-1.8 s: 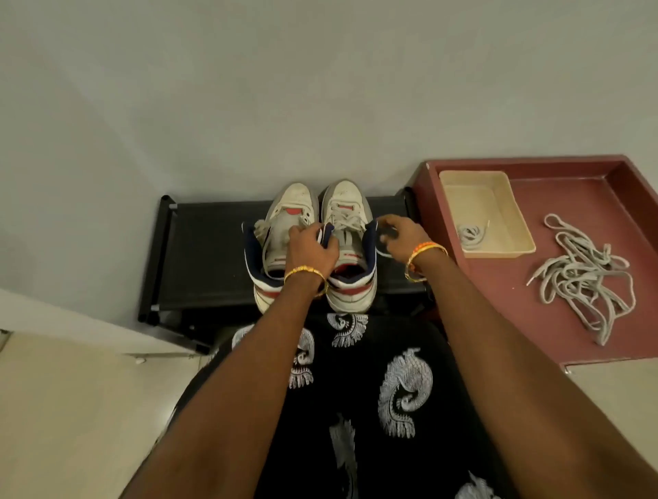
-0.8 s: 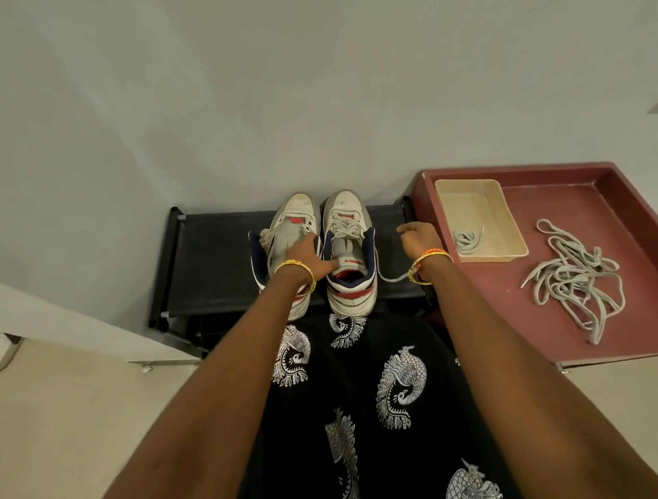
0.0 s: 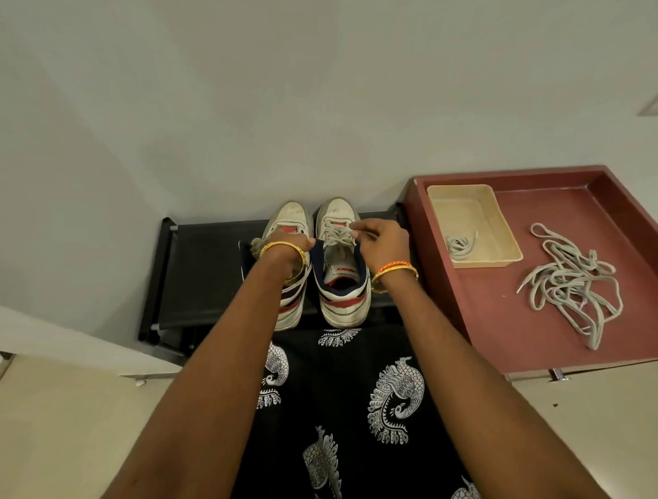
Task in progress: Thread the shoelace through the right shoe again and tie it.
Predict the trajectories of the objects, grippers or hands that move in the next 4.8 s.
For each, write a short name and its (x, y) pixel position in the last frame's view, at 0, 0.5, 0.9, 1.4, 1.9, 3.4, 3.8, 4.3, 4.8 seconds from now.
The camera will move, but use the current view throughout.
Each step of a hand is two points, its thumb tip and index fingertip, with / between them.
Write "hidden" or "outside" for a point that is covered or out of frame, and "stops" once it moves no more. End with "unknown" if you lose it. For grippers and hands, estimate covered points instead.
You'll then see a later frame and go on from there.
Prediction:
white shoelace: (339, 235) (335, 238) (333, 236) (337, 237) (336, 234) (332, 239) (336, 238) (329, 229) (328, 225)
left hand: (312, 239)/(283, 234) (320, 234)/(287, 246) (314, 238)/(306, 248) (289, 213)/(283, 226) (277, 186)/(284, 189) (306, 233)/(295, 235) (325, 250)/(299, 238) (320, 168)/(338, 177) (307, 154)/(320, 161)
right hand: (357, 234)/(350, 228) (330, 241)/(329, 243) (329, 242)/(325, 239) (358, 267)/(380, 243) (355, 271)/(368, 251) (345, 264)/(356, 238) (345, 266)/(359, 239) (345, 230)/(348, 218) (351, 189)/(344, 190)

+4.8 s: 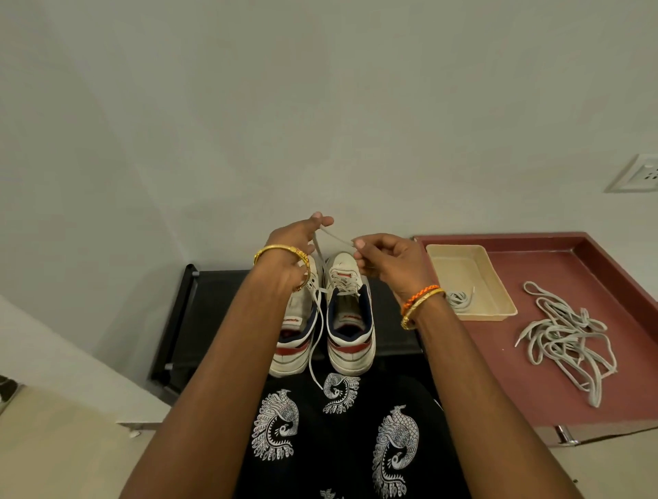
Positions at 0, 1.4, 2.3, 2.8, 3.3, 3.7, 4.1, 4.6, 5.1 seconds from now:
white shoelace: (339, 274) (342, 283) (344, 281) (353, 282) (347, 284) (347, 284) (345, 285) (351, 274) (356, 271)
left hand: (325, 215)/(335, 221) (354, 291)/(353, 295) (360, 287)/(359, 291) (373, 311)/(361, 327) (377, 314)/(359, 333) (379, 318)/(361, 332) (330, 288)/(326, 286) (343, 214)/(359, 218) (373, 206)/(384, 213)
right hand: (360, 244)/(354, 245) (369, 299)/(370, 295) (370, 295)/(366, 295) (402, 228)/(397, 227) (378, 275)/(374, 274) (383, 289)/(377, 288) (365, 293)/(364, 300) (375, 209)/(372, 222) (391, 194)/(382, 196)

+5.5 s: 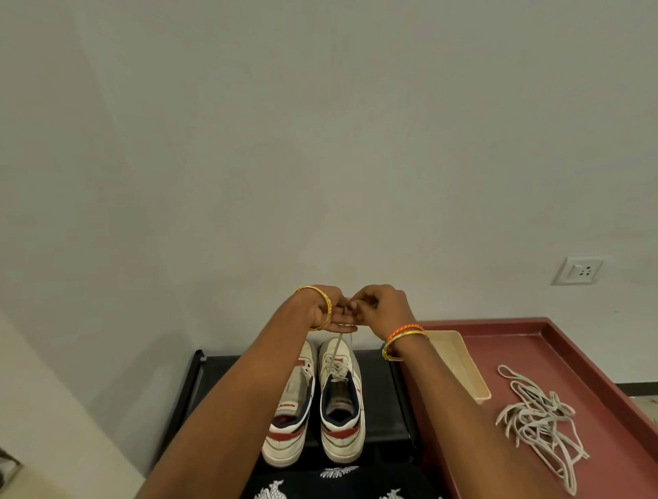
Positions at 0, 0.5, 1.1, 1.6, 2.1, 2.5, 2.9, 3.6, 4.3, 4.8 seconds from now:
white shoelace: (338, 357) (340, 347) (336, 345) (337, 359) (338, 374) (338, 373) (338, 374) (338, 367) (339, 370) (338, 373)
left hand: (347, 307)/(359, 313) (351, 301)/(345, 314) (338, 297)/(334, 304) (267, 341)/(266, 359) (249, 376)/(237, 381) (328, 377)/(325, 375) (331, 368)/(328, 376) (324, 352)/(328, 360) (338, 363)/(332, 353) (334, 364)/(335, 357)
right hand: (359, 300)/(353, 300) (356, 295)/(352, 298) (341, 299)/(343, 302) (419, 346)/(417, 349) (436, 379)/(452, 382) (347, 378)/(348, 377) (348, 380)/(351, 380) (352, 348)/(352, 353) (341, 365)/(349, 354) (339, 362)/(337, 359)

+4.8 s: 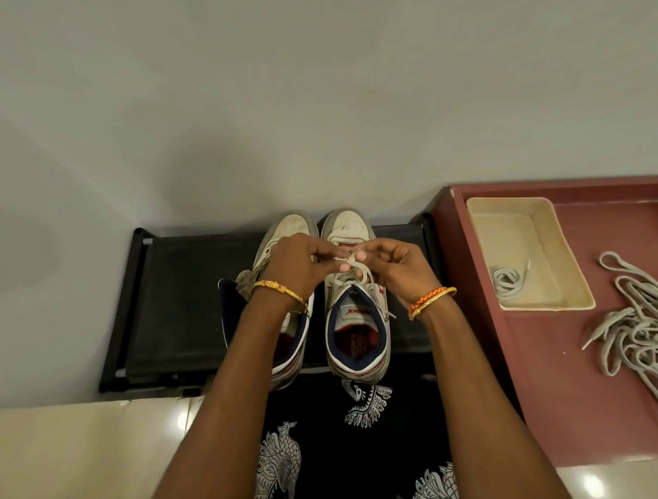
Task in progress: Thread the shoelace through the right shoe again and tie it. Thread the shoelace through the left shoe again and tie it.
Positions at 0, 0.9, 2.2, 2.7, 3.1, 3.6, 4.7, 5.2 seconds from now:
white sneaker with navy and red trim: (355, 296) (355, 296) (359, 297) (360, 288) (387, 284) (407, 292) stops
white shoelace: (352, 270) (351, 268) (398, 266) stops
white shoelace: (508, 281) (508, 281) hidden (496, 275) (497, 273) (583, 236) (330, 309) (327, 274)
left hand: (347, 262)/(348, 248) (349, 257)/(346, 256) (377, 291)/(363, 309) (393, 322)/(382, 316) (430, 316)/(425, 308) (466, 304)/(446, 318) (256, 258)/(275, 255) (288, 244)/(291, 242)
right hand: (355, 257)/(352, 253) (345, 271)/(357, 285) (522, 284)/(511, 271) (496, 289)/(498, 279) (496, 285)/(497, 281) (569, 248)/(571, 234) (353, 227)/(344, 212) (303, 246)/(300, 247)

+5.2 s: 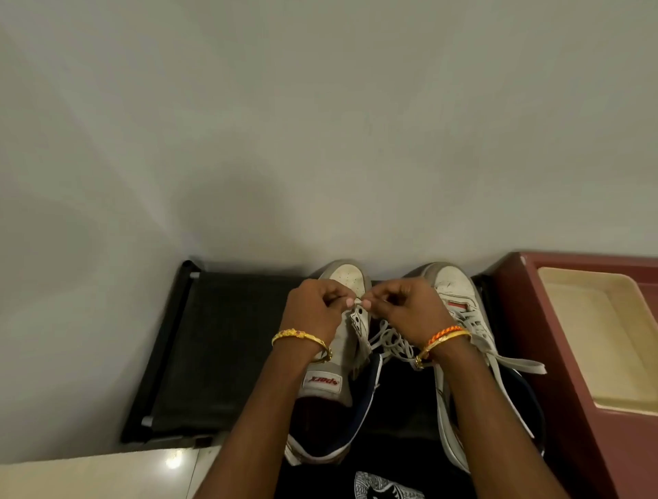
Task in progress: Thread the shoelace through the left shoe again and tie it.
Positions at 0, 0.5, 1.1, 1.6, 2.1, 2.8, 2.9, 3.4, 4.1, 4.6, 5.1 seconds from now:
white shoelace: (389, 337) (375, 335) (363, 310) (315, 276) (325, 279) (339, 303) (339, 302) (399, 346) (400, 344) (309, 295) (297, 299)
left hand: (348, 299)/(351, 297) (352, 304)/(355, 296) (347, 307)/(349, 300) (271, 249)/(271, 244) (315, 271)/(316, 269) (316, 306)/(316, 299) (316, 307)/(316, 299) (315, 305)/(315, 299) (318, 303)/(317, 300) (284, 275)/(287, 282) (218, 264)/(198, 282)
right hand: (364, 303)/(362, 305) (371, 308)/(369, 307) (350, 314)/(362, 300) (338, 317)/(351, 290) (325, 272)/(316, 270) (336, 298)/(338, 297) (333, 301)/(337, 301) (338, 307)/(336, 305) (329, 305)/(326, 307) (334, 333)/(359, 308) (361, 337)/(361, 341)

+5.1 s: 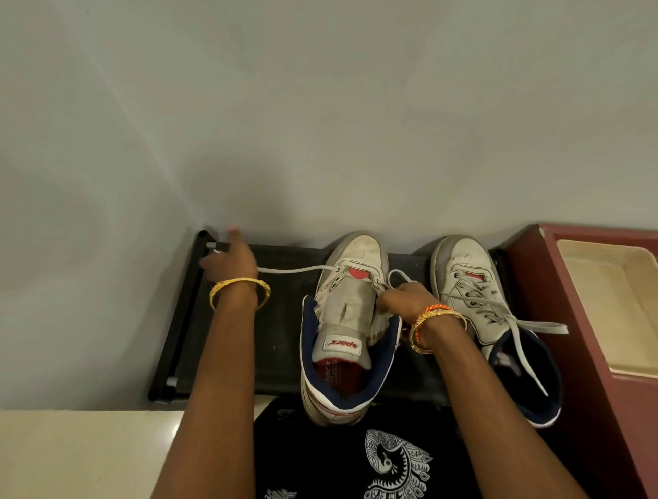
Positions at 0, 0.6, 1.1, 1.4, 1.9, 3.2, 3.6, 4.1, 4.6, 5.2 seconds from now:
white shoelace: (314, 269) (336, 269) (310, 264) (269, 254) (299, 267) (329, 268) (324, 268) (352, 273) (463, 159) (367, 292)
left hand: (237, 231)/(215, 250) (321, 269)/(318, 263) (256, 248)/(233, 233) (339, 270)/(331, 271) (260, 254)/(243, 238) (316, 262)/(316, 269) (300, 266)/(304, 268) (301, 184)/(330, 189) outside (323, 233)/(324, 224)
right hand: (379, 304)/(380, 308) (376, 310)/(375, 308) (382, 311)/(382, 309) (380, 310)/(380, 309) (379, 289)/(388, 291) (379, 286)/(384, 288) (379, 286)/(384, 287) (452, 148)/(455, 186) unknown

